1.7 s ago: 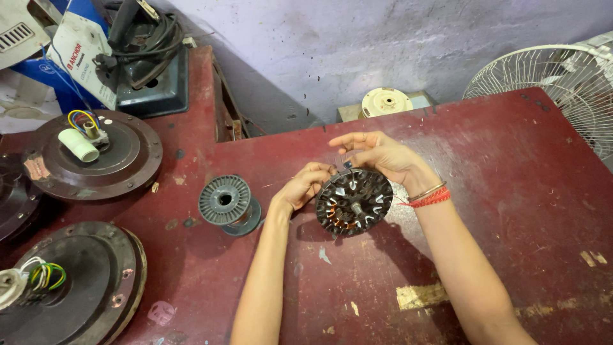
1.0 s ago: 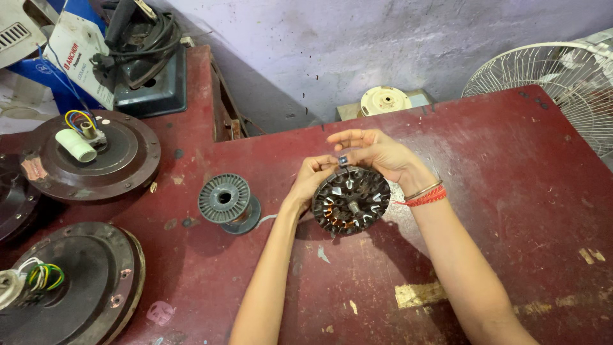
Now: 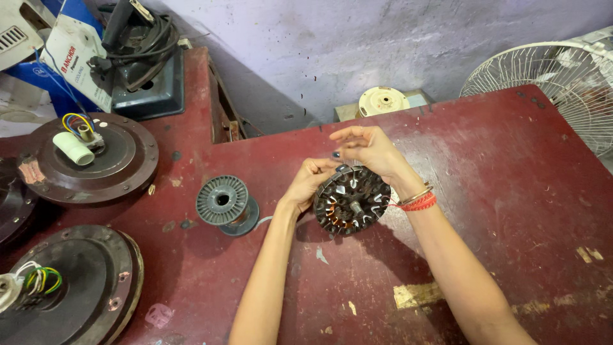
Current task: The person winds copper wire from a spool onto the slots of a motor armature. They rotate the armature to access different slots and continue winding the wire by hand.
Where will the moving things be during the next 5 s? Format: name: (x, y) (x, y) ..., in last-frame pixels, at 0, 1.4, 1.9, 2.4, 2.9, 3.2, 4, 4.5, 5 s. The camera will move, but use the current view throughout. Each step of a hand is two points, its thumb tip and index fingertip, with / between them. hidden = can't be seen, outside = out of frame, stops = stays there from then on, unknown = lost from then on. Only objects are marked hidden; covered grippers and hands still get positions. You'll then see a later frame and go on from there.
left hand: (339, 173)/(346, 167) (337, 173)/(342, 163) (333, 164)/(336, 162) (334, 160)/(337, 169) (337, 171)/(341, 171) (334, 170)/(338, 170) (334, 171)/(342, 167) (343, 168)/(348, 165) (335, 167)/(341, 171)
right hand: (341, 156)/(332, 140) (342, 156)/(336, 156) (338, 162)/(332, 160) (339, 161)/(333, 160) (340, 162)/(336, 158) (343, 160)/(337, 155) (342, 160)/(334, 147) stops

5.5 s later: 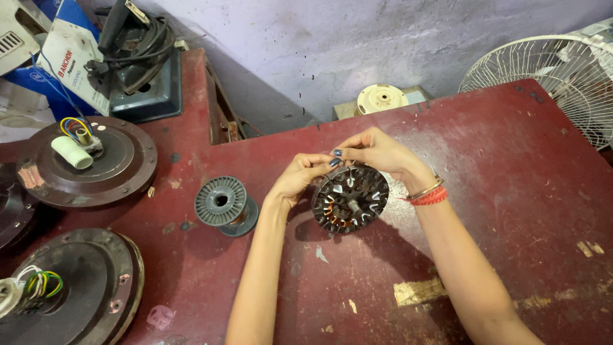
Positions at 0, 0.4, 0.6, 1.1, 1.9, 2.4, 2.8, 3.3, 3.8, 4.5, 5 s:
left hand: (333, 166)/(341, 164) (330, 171)/(334, 171) (332, 178)/(337, 178) (333, 175)/(342, 169) (333, 170)/(340, 162) (333, 167)/(341, 161) (334, 168)/(340, 160) (333, 172)/(338, 142) (326, 177)/(338, 154) (339, 179)/(345, 165) (319, 177)/(328, 156)
right hand: (341, 156)/(333, 156) (359, 161)/(351, 160) (359, 156)/(351, 155) (341, 152)/(332, 146) (330, 159)/(326, 155) (334, 156)/(329, 153) (333, 157)/(329, 152) (336, 161)/(330, 158) (340, 156)/(336, 156) (330, 161)/(328, 162) (332, 159)/(327, 161)

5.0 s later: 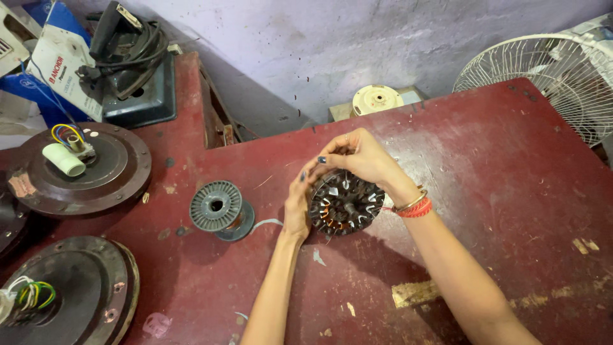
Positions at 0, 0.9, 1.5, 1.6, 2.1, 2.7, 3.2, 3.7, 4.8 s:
grey plastic spool of copper wire: (221, 211) (221, 211) (221, 211) (221, 211) (221, 211) (237, 201) (243, 203) stops
left hand: (314, 178)/(322, 157) (329, 197)/(333, 182) (329, 197)/(335, 176) (330, 196)/(335, 176) (330, 197)/(328, 168) (333, 205)/(334, 172) (324, 207)/(333, 155) (322, 179)/(334, 159) (320, 175)/(329, 176)
right hand: (326, 160)/(321, 162) (325, 189)/(321, 181) (346, 200)/(333, 196) (348, 201)/(335, 197) (350, 209)/(336, 206) (359, 206)/(354, 203) (357, 199)/(353, 198) (355, 173)/(351, 174) (359, 179)/(355, 179)

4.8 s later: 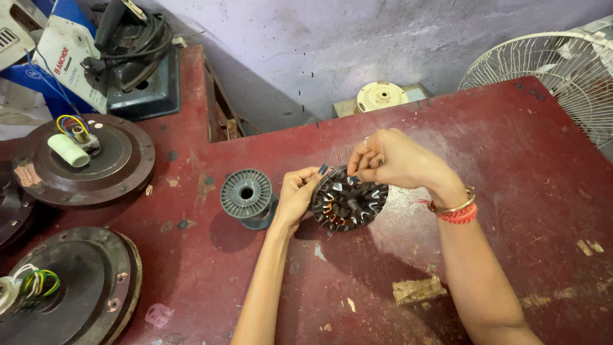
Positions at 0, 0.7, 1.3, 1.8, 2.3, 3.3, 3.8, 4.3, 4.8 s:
left hand: (324, 173)/(333, 175) (324, 171)/(331, 171) (325, 172)/(332, 173) (323, 171)/(328, 171) (324, 172)/(328, 170) (314, 193)/(317, 191) (310, 193)/(309, 188) (314, 190)/(311, 189) (324, 184)/(327, 185)
right hand: (364, 178)/(360, 178) (361, 173)/(355, 169) (353, 172)/(354, 165) (359, 174)/(361, 167) (358, 173)/(358, 169) (348, 154)/(352, 151) (337, 181)/(328, 173) (334, 184)/(332, 172) (342, 186)/(334, 174)

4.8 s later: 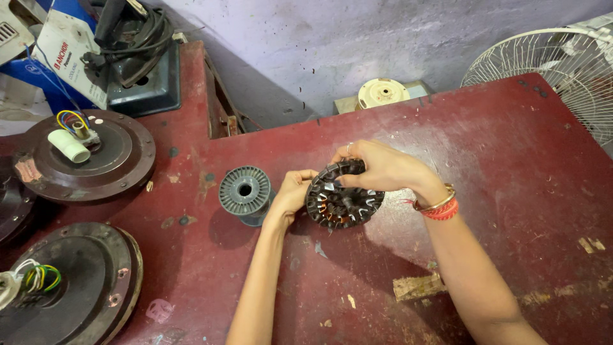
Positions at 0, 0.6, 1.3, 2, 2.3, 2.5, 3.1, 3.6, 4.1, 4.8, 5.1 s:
left hand: (325, 182)/(328, 183) (324, 174)/(327, 179) (324, 169)/(328, 176) (322, 179)/(325, 182) (321, 170)/(327, 172) (325, 170)/(331, 171) (323, 170)/(331, 171) (324, 170)/(331, 172) (322, 170)/(327, 172) (321, 174)/(321, 178) (317, 180)/(314, 184)
right hand: (343, 183)/(334, 171) (344, 193)/(333, 166) (342, 180)/(343, 175) (348, 182)/(348, 178) (350, 179)/(351, 175) (353, 174)/(354, 169) (355, 176)/(354, 170) (357, 177)/(358, 172) (351, 181)/(349, 178) (346, 185)/(342, 183) (350, 178)/(348, 167)

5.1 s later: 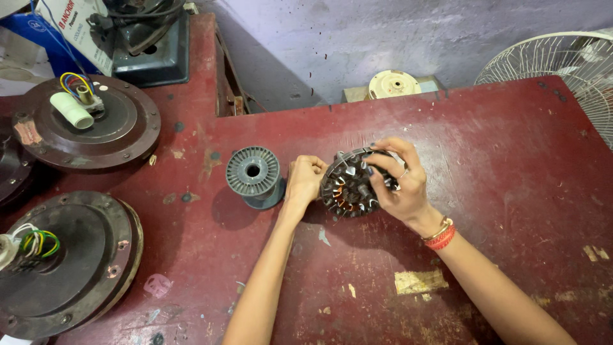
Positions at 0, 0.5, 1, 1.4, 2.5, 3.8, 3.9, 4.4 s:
left hand: (329, 169)/(326, 172) (327, 176)/(324, 177) (326, 176)/(323, 180) (318, 185)/(319, 193) (323, 150)/(332, 154) (355, 189)/(361, 179) (353, 190)/(359, 180) (352, 198)/(356, 183)
right hand: (369, 167)/(368, 156) (367, 171)/(358, 152) (365, 171)/(358, 151) (364, 167)/(358, 152) (379, 160)/(366, 151) (368, 172)/(364, 152) (368, 177)/(363, 157) (366, 192)/(368, 184)

